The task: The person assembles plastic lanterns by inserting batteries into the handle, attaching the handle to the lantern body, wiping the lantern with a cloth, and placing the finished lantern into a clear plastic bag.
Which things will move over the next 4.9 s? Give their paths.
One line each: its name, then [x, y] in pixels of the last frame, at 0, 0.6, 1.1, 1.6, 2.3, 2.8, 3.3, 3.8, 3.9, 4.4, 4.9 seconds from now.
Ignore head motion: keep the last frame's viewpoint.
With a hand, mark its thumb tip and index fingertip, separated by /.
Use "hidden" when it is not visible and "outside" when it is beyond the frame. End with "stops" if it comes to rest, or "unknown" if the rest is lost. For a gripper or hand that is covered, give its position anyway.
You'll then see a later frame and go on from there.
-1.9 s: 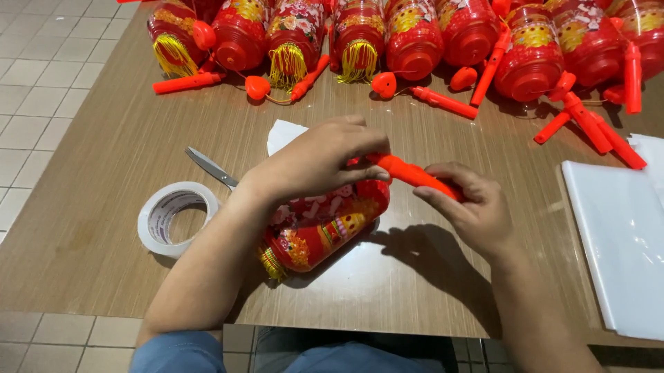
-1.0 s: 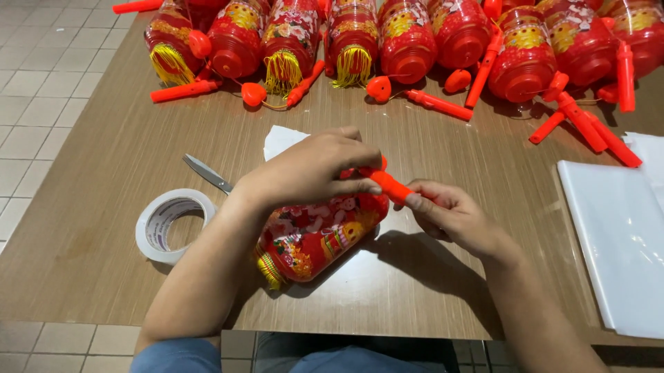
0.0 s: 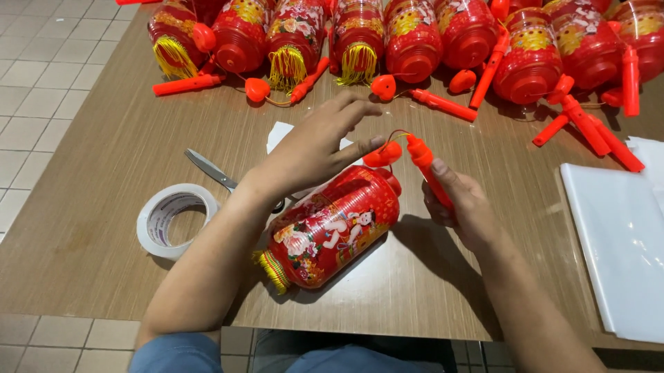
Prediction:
red lantern with yellow tassel: [332, 226] [327, 218] stops
right hand: [438, 161]/[427, 200] [437, 161]/[411, 158] [439, 160]/[417, 169] [442, 158]/[421, 174] [451, 156]/[425, 182] [456, 157]/[419, 164] [441, 171]/[416, 164] [438, 167]/[418, 174] [439, 168]/[421, 176] [439, 167]/[421, 176] [445, 172]/[420, 170]

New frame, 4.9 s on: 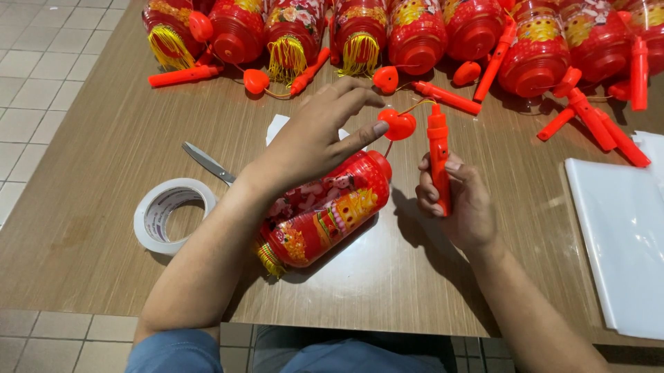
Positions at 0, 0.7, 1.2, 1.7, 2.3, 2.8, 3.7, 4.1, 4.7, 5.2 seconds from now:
right hand: [450, 166]/[424, 164] [443, 163]/[424, 169] [442, 164]/[423, 171] [443, 164]/[425, 172] [445, 163]/[426, 171] [445, 164]/[426, 171] [446, 163]/[427, 172] [446, 164]/[427, 172] [464, 162]/[431, 170] [453, 154]/[427, 179]

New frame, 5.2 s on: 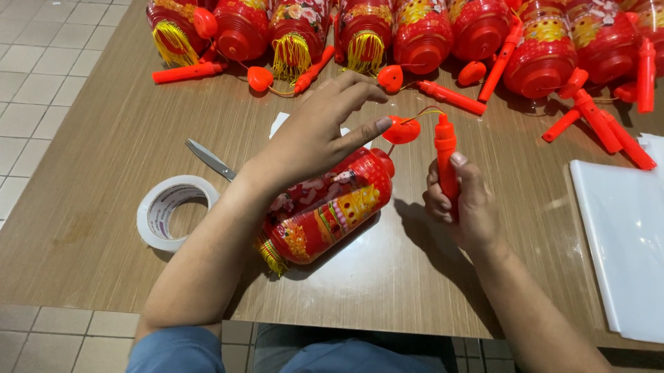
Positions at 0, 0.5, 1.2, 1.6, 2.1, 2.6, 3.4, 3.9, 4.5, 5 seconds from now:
red-orange plastic handle tube: [448, 178] [440, 168] [441, 169] [445, 176] [411, 208] [416, 187] [419, 182] [416, 182] [403, 184] [418, 178]
left hand: [390, 121]/[389, 102] [389, 120]/[389, 104] [389, 120]/[389, 103] [388, 122]/[389, 103] [394, 196]/[397, 173] [397, 184]/[380, 177] [405, 179]/[378, 174] [400, 171]/[365, 173] [398, 178]/[366, 173] [406, 169]/[364, 174]
right hand: [457, 153]/[431, 178] [447, 158]/[425, 170] [450, 155]/[427, 171] [455, 153]/[428, 181] [408, 198]/[380, 193] [405, 199]/[397, 171] [411, 196]/[411, 179] [408, 193]/[408, 175] [406, 194]/[394, 186] [400, 196]/[416, 166]

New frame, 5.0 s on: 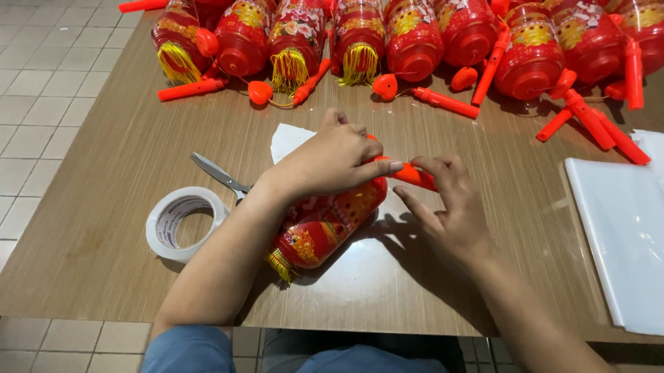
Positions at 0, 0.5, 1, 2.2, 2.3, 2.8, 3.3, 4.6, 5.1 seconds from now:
red-orange plastic handle tube: [413, 175] [418, 184] [416, 187] [427, 175] [424, 176] [435, 157] [425, 107] [466, 84] [441, 108]
blue and white battery: hidden hidden hidden [425, 147] [421, 148] [411, 148] [369, 146] [310, 98] hidden
blue and white battery: hidden hidden hidden hidden hidden hidden hidden [347, 97] [263, 153]
left hand: [401, 167]/[361, 174] [401, 170]/[360, 177] [402, 174]/[363, 180] [405, 221]/[405, 184] [406, 193]/[405, 163] [390, 104]/[408, 97] [350, 105]/[396, 118] [338, 102]/[340, 91] [261, 148]/[254, 154]
right hand: [397, 194]/[410, 164] [402, 186]/[415, 175] [399, 196]/[406, 179] [418, 175]/[426, 161] [416, 175]/[423, 163] [419, 172]/[429, 147] [415, 121]/[397, 119] [441, 95]/[452, 70] [419, 119]/[427, 98]

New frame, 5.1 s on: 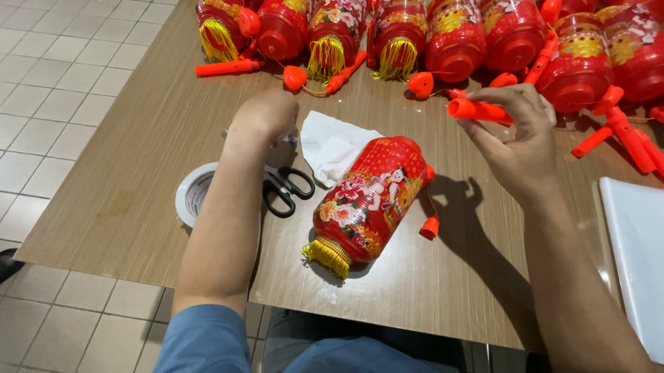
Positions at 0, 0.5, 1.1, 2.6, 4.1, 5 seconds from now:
red-orange plastic handle tube: [485, 111] [486, 110] [482, 112] [464, 120] stops
left hand: [291, 134]/[284, 139] [297, 137]/[284, 141] [275, 72]/[285, 76] [284, 141]/[292, 122] [279, 133]/[279, 126] [277, 138]/[278, 127]
right hand: [459, 120]/[471, 100] [462, 120]/[474, 98] [458, 124]/[471, 101] [444, 131]/[452, 110] [443, 130]/[451, 111] [440, 133]/[447, 112]

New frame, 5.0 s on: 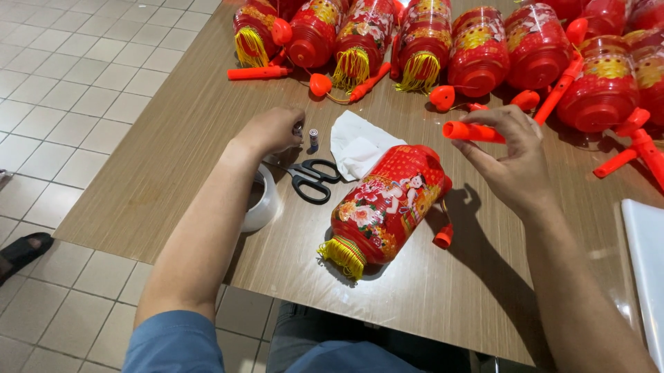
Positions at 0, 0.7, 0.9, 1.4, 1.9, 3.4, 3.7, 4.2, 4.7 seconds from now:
red lantern with yellow tassel: [390, 205] [390, 205] [390, 205] [390, 205] [382, 215] [354, 213] stops
red-orange plastic handle tube: [477, 133] [478, 132] [478, 131] [482, 164] [456, 220] [469, 216] [456, 221] stops
blue and white battery: [313, 140] [313, 140] [313, 140] [313, 140] [313, 140] hidden hidden hidden [421, 119]
left hand: [296, 141]/[298, 131] [300, 141]/[298, 130] [304, 144]/[299, 123] [344, 125]/[338, 82] [452, 219]/[457, 204] [379, 137]/[386, 118] [311, 140]/[319, 129] [334, 130]/[337, 126] [408, 125]/[393, 127]
right hand: [454, 143]/[462, 123] [455, 141]/[464, 122] [455, 141]/[463, 122] [457, 175]/[468, 156] [433, 231]/[444, 211] [442, 226]/[447, 217] [432, 232]/[441, 222] stops

